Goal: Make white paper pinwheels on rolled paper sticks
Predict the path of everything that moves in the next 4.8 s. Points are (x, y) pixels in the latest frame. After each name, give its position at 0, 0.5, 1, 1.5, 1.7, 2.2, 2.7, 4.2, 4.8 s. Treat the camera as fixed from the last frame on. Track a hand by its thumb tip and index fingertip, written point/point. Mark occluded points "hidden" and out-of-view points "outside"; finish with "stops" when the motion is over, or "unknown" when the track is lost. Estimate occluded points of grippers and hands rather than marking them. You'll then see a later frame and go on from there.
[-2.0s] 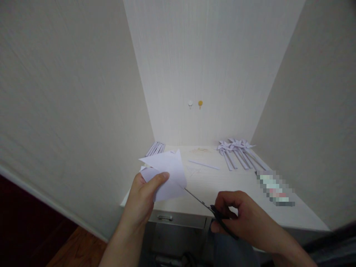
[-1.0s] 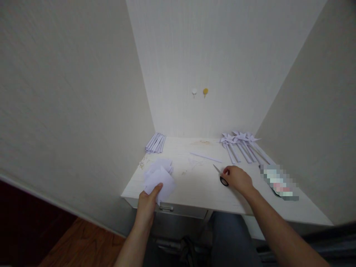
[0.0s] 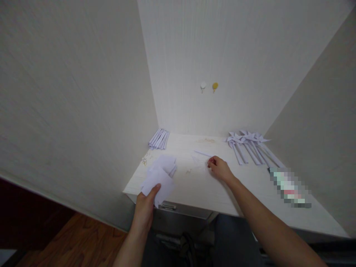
white paper square with diagonal cuts: (158, 185) (158, 188) (146, 192) (152, 189) (155, 186) (161, 185) (162, 185) (186, 186) (189, 188)
left hand: (159, 185)/(158, 181) (159, 186)/(158, 183) (148, 189)/(146, 186) (153, 188)/(151, 183) (157, 186)/(154, 182) (163, 184)/(160, 180) (165, 191)/(165, 185) (189, 193)/(187, 194) (187, 188)/(186, 190)
right hand: (209, 164)/(208, 165) (202, 165)/(202, 166) (189, 166)/(187, 166) (191, 173)/(190, 172) (193, 172)/(192, 174) (194, 174)/(193, 175) (191, 173)/(190, 172) (192, 187)/(192, 188) (196, 187)/(196, 192)

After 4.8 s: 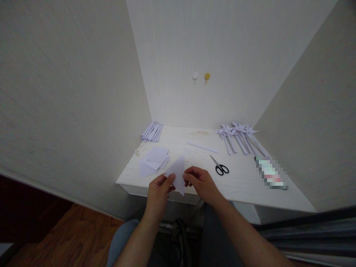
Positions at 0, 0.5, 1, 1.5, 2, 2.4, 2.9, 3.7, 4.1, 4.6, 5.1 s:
white paper square with diagonal cuts: (178, 174) (171, 163) (172, 157) (182, 158) (160, 148) (161, 150) (161, 150) (165, 151) (168, 156) (168, 160) (167, 164)
black-handled scissors: (219, 166) (218, 169) (207, 156) (218, 157) (193, 180) (191, 187) (191, 186) (192, 187) (193, 192) (194, 196) (195, 199)
left hand: (176, 174)/(176, 176) (167, 167)/(168, 167) (169, 160)/(169, 160) (186, 162)/(188, 159) (161, 151)/(163, 147) (163, 154)/(163, 154) (164, 156)/(163, 157) (167, 157)/(165, 165) (168, 163)/(169, 168) (171, 172)/(170, 176) (170, 177)/(172, 180)
right hand: (185, 174)/(185, 178) (220, 172)/(223, 174) (199, 164)/(199, 168) (188, 163)/(199, 161) (183, 202)/(191, 199) (181, 208)/(199, 205) (182, 205)/(200, 202) (182, 208)/(199, 203) (186, 218)/(202, 208) (188, 225)/(206, 212) (190, 227)/(207, 211)

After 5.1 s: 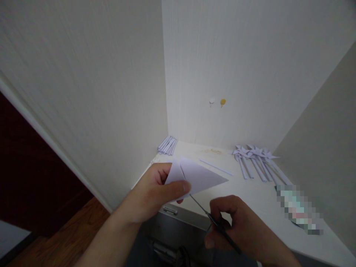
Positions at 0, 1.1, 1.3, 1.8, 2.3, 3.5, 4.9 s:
white paper square with diagonal cuts: (192, 177) (185, 170) (185, 173) (181, 177) (184, 183) (192, 188) (188, 184)
black-handled scissors: (210, 217) (233, 194) (236, 189) stops
left hand: (195, 188)/(195, 191) (189, 177)/(186, 173) (189, 181)/(186, 175) (179, 174)/(181, 174) (179, 176)/(186, 180) (189, 190)/(188, 184) (183, 182)/(179, 181)
right hand: (204, 244)/(222, 232) (234, 200)/(238, 204) (235, 194)/(238, 197) (233, 190)/(238, 191) (190, 179)/(189, 174) (196, 176)/(199, 178) (197, 180)/(198, 186)

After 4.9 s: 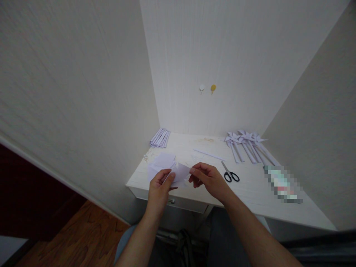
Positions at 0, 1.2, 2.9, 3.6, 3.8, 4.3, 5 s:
white paper square with diagonal cuts: (180, 174) (181, 177) (137, 178) (141, 175) (140, 176) (139, 172) (171, 167)
left hand: (176, 173)/(172, 172) (175, 173)/(174, 174) (140, 174)/(139, 178) (143, 171)/(143, 174) (142, 172)/(142, 176) (140, 169)/(141, 172) (174, 162)/(172, 163)
right hand: (189, 170)/(191, 175) (190, 182)/(190, 173) (151, 153)/(153, 150) unknown

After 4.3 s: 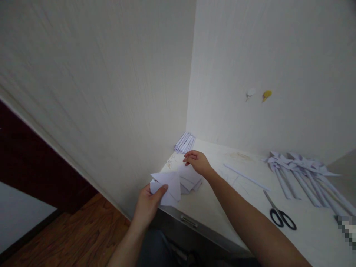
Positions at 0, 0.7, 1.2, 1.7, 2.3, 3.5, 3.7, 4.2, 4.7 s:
white paper square with diagonal cuts: (167, 187) (225, 205) (239, 202) (269, 203) (331, 243) (332, 241) (327, 237) (328, 242) (336, 247)
small white pinwheel fastener: hidden (244, 183) (244, 186) (326, 194) (311, 186) (309, 187) (307, 186) (299, 185) (302, 190)
left hand: (170, 185)/(168, 185) (233, 201)/(222, 195) (242, 190)/(241, 187) (265, 175)/(258, 180) (319, 192)/(296, 194) (317, 189)/(302, 190) (312, 189)/(302, 190) (308, 190)/(302, 192) (324, 192)/(300, 192)
right hand: (184, 157)/(182, 157) (246, 185)/(240, 187) (246, 188)/(242, 192) (320, 193)/(321, 187) (313, 188)/(314, 188) (311, 189)/(310, 194) (311, 188)/(309, 194) (304, 188)/(301, 196) (308, 192)/(304, 197)

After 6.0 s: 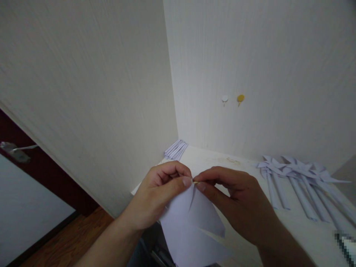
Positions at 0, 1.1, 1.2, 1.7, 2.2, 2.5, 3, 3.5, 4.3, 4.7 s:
white paper square with diagonal cuts: (193, 224) (187, 220) (188, 221) (189, 210) (188, 208) (191, 207) (192, 204) (191, 197) (188, 198) (191, 201)
left hand: (195, 177)/(191, 183) (194, 179)/(192, 182) (192, 178)/(193, 182) (189, 180)/(193, 182) (185, 177)/(189, 177) (187, 180)/(191, 182) (188, 181)/(193, 181) stops

